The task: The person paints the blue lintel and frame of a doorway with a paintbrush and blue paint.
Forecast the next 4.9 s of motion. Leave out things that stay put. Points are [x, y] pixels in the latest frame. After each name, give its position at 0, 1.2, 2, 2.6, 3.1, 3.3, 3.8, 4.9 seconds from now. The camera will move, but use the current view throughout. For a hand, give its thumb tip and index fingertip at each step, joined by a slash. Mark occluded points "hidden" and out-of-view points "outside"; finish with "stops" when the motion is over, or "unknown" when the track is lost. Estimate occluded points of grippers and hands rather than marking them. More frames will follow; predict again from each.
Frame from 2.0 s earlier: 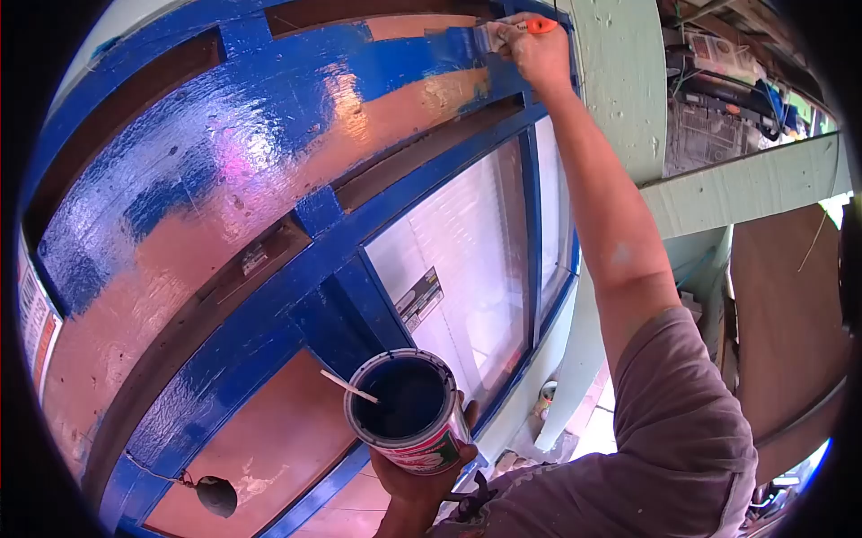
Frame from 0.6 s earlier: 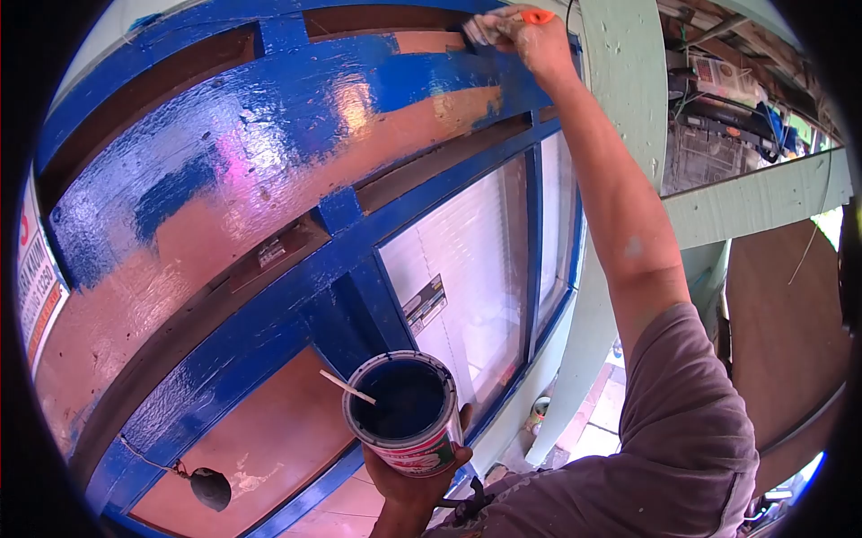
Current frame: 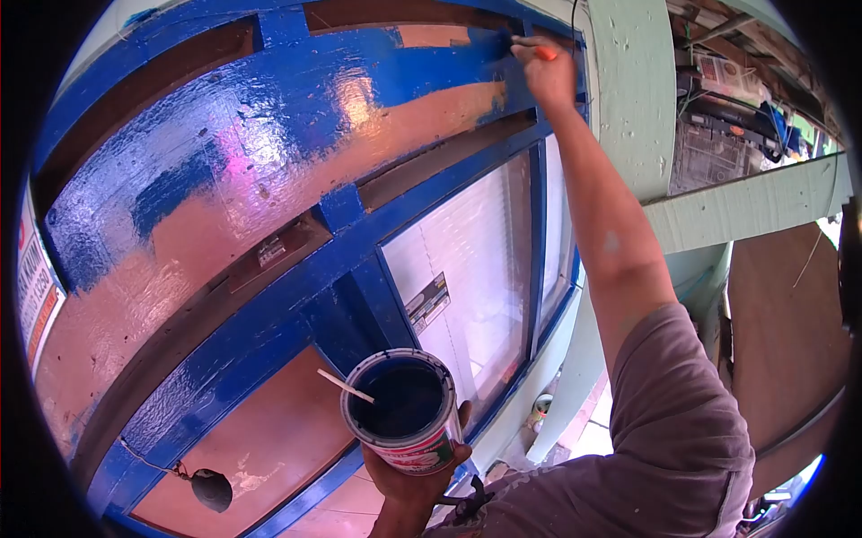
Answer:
paintbrush with orange-tipped handle: [529, 50] [480, 29] [476, 37] [484, 32] [489, 33] [453, 37] [418, 34] [380, 47]
can of blue paint with stir stick: [403, 410] [414, 403] [419, 403] [422, 402] [423, 404] [429, 401] [427, 408] [403, 445]
left hand: [388, 433]/[409, 388] [362, 417]/[427, 380] [368, 418]/[433, 380] [379, 417]/[431, 379] [384, 424]/[429, 381] [384, 421]/[439, 378] [374, 428]/[432, 386] [449, 488]/[394, 444]
right hand: [512, 46]/[515, 41] [474, 37]/[469, 25] [457, 41]/[460, 37] [469, 37]/[474, 26] [470, 41]/[467, 29] [449, 55]/[444, 39] [388, 31]/[393, 33] [351, 41]/[360, 46]

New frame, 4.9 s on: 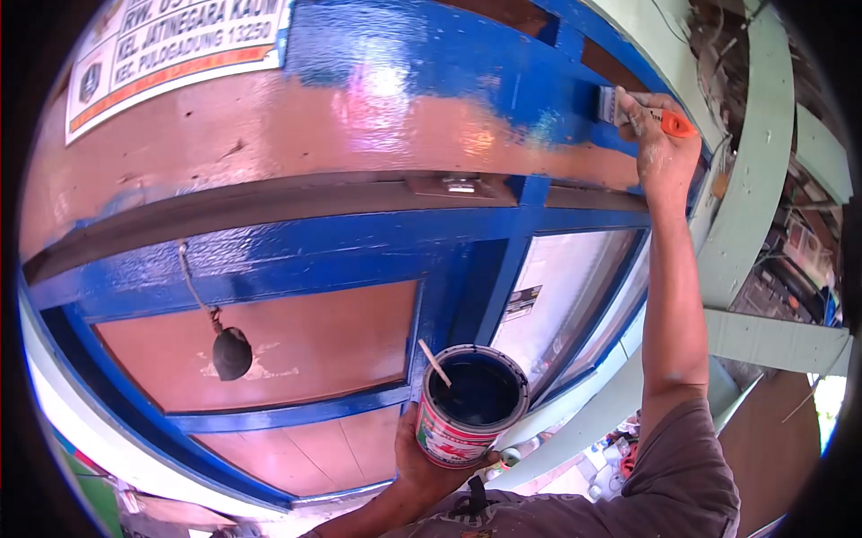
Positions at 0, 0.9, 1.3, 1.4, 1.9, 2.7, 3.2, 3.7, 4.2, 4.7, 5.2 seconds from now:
paintbrush with orange-tipped handle: [638, 113] [660, 196] [597, 321] [592, 326] [578, 342] [558, 347] [580, 372] [563, 345] [616, 201] [622, 196] [650, 188]
can of blue paint with stir stick: [470, 402] [452, 426] [460, 430] [462, 428] [471, 423] [477, 421] [489, 410] [506, 386] [508, 384] [505, 410] [491, 416]
left hand: [495, 455]/[455, 400] [416, 421]/[462, 409] [421, 424]/[457, 410] [426, 422]/[461, 407] [424, 417]/[463, 405] [420, 412]/[466, 403] [432, 403]/[485, 396] [468, 386]/[498, 369] [462, 380]/[505, 367] [456, 401]/[506, 394] [440, 404]/[491, 400]
right hand: [626, 97]/[626, 102] [665, 190]/[667, 183] [625, 327]/[619, 310] [621, 334]/[615, 316] [611, 328]/[603, 305] [557, 340]/[560, 327] [554, 390]/[561, 369] [595, 330]/[580, 329] [645, 212]/[635, 195] [627, 197]/[631, 189] [648, 183]/[649, 178]

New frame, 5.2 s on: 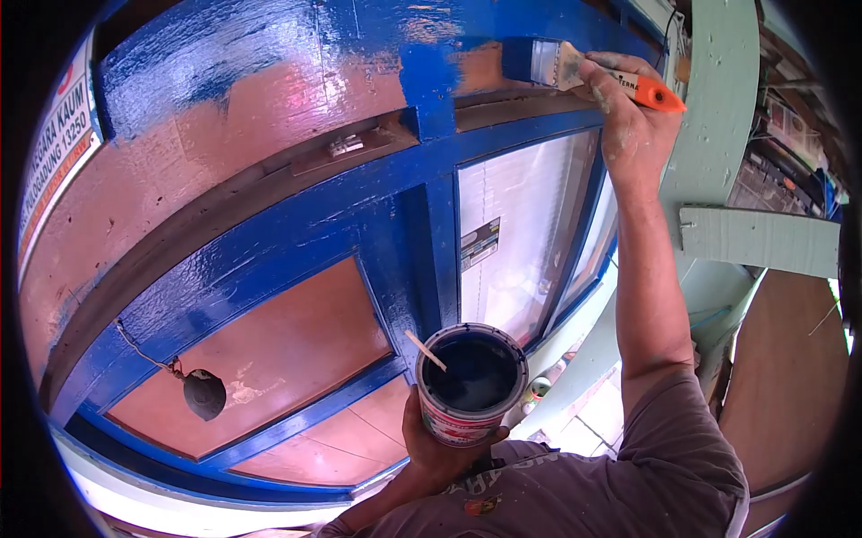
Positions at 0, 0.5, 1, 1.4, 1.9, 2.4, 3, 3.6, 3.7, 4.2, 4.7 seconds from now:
paintbrush with orange-tipped handle: [582, 71] [605, 92] [571, 75] [553, 42] [596, 87] [616, 97] [602, 96] [620, 84] [615, 85] [631, 74] [623, 63]
can of blue paint with stir stick: [470, 382] [460, 387] [467, 383] [471, 379] [478, 378] [479, 373] [478, 368] [483, 368] [482, 370] [462, 379] [457, 373]
left hand: [408, 385]/[469, 362] [400, 391]/[466, 366] [415, 386]/[471, 361] [418, 379]/[483, 356] [430, 376]/[495, 357] [448, 378]/[490, 352] [441, 371]/[488, 348] [475, 387]/[490, 351] [453, 377]/[496, 349] [424, 381]/[472, 353] [417, 375]/[472, 352]
right hand: [576, 65]/[577, 58] [603, 85]/[602, 80] [572, 65]/[569, 66] [542, 35]/[543, 40] [587, 84]/[591, 81] [610, 93]/[612, 87] [591, 91]/[591, 87] [608, 79]/[608, 75] [612, 81]/[613, 84] [627, 67]/[628, 65] [618, 56]/[621, 64]

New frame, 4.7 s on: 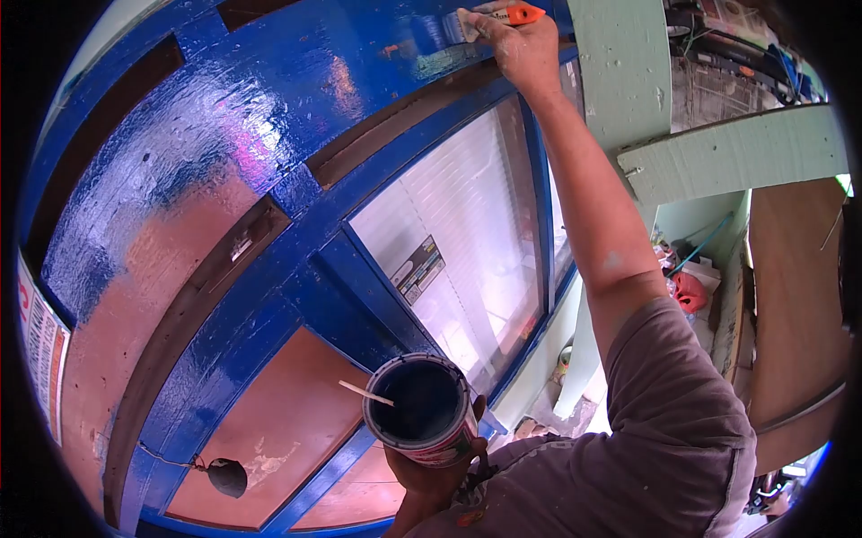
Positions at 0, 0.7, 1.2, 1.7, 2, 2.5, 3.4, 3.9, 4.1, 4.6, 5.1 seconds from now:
paintbrush with orange-tipped handle: [482, 22] [503, 22] [418, 30] [437, 30] [342, 84] [503, 43] [296, 298] [347, 389] [358, 388] [373, 382] [388, 361]
can of blue paint with stir stick: [420, 409] [414, 416] [426, 407] [423, 400] [430, 397] [430, 399] [406, 420] [412, 427] [416, 429] [423, 423] [399, 410]
left hand: [379, 422]/[433, 383] [382, 429]/[426, 390] [394, 417]/[433, 380] [392, 414]/[432, 377] [420, 412]/[439, 370] [390, 412]/[436, 371] [359, 439]/[395, 398] [361, 456]/[391, 413] [365, 458]/[394, 413] [363, 450]/[405, 408] [339, 437]/[390, 397]
right hand: [474, 17]/[479, 25] [489, 19]/[489, 12] [405, 24]/[407, 24] [416, 33]/[417, 29] [314, 97]/[312, 91] [489, 41]/[491, 36] [288, 296]/[293, 249] [331, 385]/[315, 362] [348, 402]/[344, 387] [364, 397]/[352, 382] [376, 319]/[372, 310]

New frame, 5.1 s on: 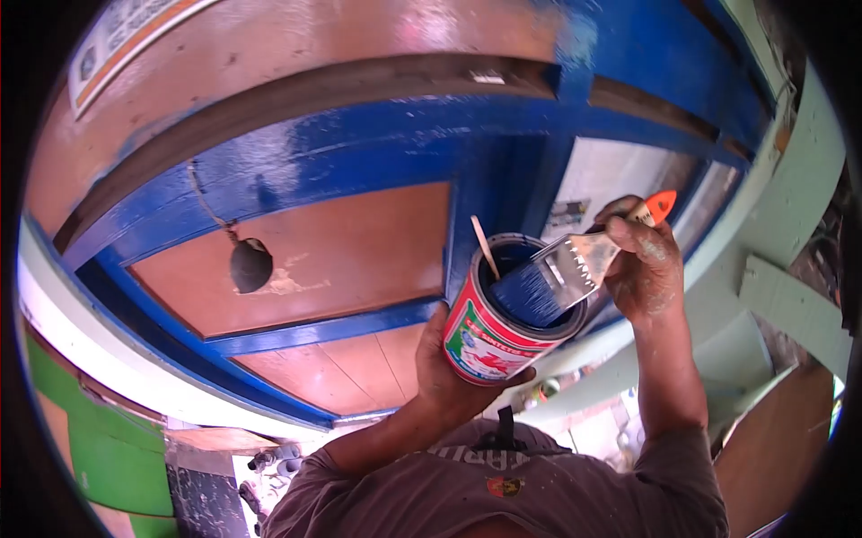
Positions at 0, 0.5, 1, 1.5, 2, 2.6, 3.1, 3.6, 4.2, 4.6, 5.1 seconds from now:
paintbrush with orange-tipped handle: [586, 258] [575, 41] outside outside [332, 40] [398, 43] [333, 119] [521, 96] [545, 89] [677, 107] [609, 30]
can of blue paint with stir stick: [509, 312] [477, 295] [465, 307] [469, 316] [460, 321] [463, 322] [448, 325] [440, 324] [450, 322] [455, 320] [476, 318]
left hand: [433, 299]/[502, 296] [396, 295]/[461, 278] [389, 308]/[453, 294] [396, 320]/[455, 305] [388, 322]/[452, 311] [409, 326]/[453, 308] [394, 328]/[446, 301] [392, 329]/[441, 308] [400, 323]/[459, 301] [410, 321]/[459, 302] [438, 322]/[478, 303]
right hand: [616, 219]/[604, 212] [654, 33]/[639, 14] outside outside [323, 53]/[339, 20] [365, 49]/[377, 22] [321, 126]/[307, 81] [496, 103]/[495, 80] [522, 87]/[527, 72] [649, 91]/[654, 86] [595, 32]/[608, 24]

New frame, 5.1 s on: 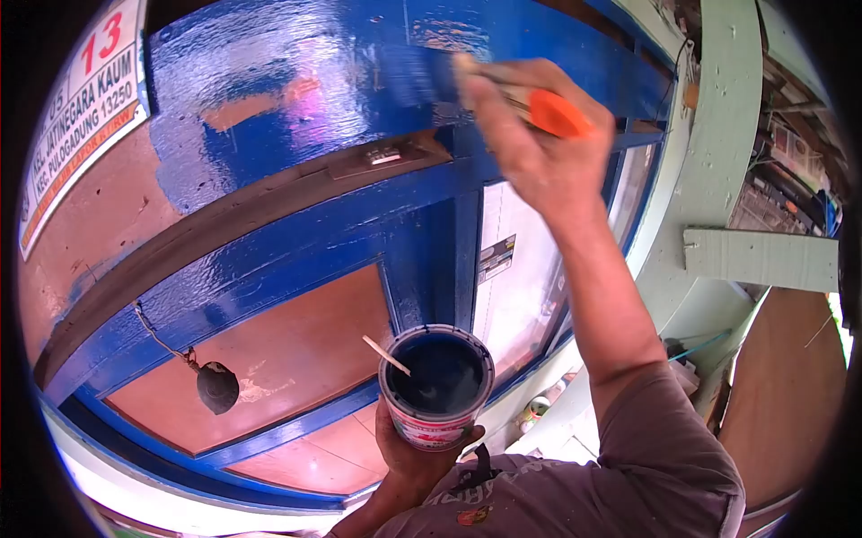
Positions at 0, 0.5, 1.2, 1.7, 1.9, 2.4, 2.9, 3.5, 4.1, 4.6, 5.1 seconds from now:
paintbrush with orange-tipped handle: [485, 86] [386, 106] [340, 66] [312, 80] [186, 143] [242, 149] [488, 67] [553, 105] [454, 250] [558, 211] [621, 185]
can of blue paint with stir stick: [436, 385] [431, 386] [435, 391] [426, 397] [420, 402] [421, 401] [424, 393] [411, 395] [420, 395] stops
left hand: [402, 400]/[435, 370] [393, 399]/[434, 369] [377, 402]/[432, 376] [377, 411]/[416, 387] [378, 421]/[414, 395] [385, 422]/[415, 390] [374, 406]/[416, 382] [359, 405]/[422, 369] [387, 394]/[438, 364] stops
right hand: [471, 94]/[483, 80] [345, 114]/[347, 100] [324, 59]/[340, 49] [281, 84]/[283, 75] [160, 161]/[158, 144] [231, 165]/[203, 150] [479, 59]/[472, 50] [545, 99]/[545, 88] [440, 253]/[450, 236] [545, 218]/[546, 211] [608, 182]/[606, 178]

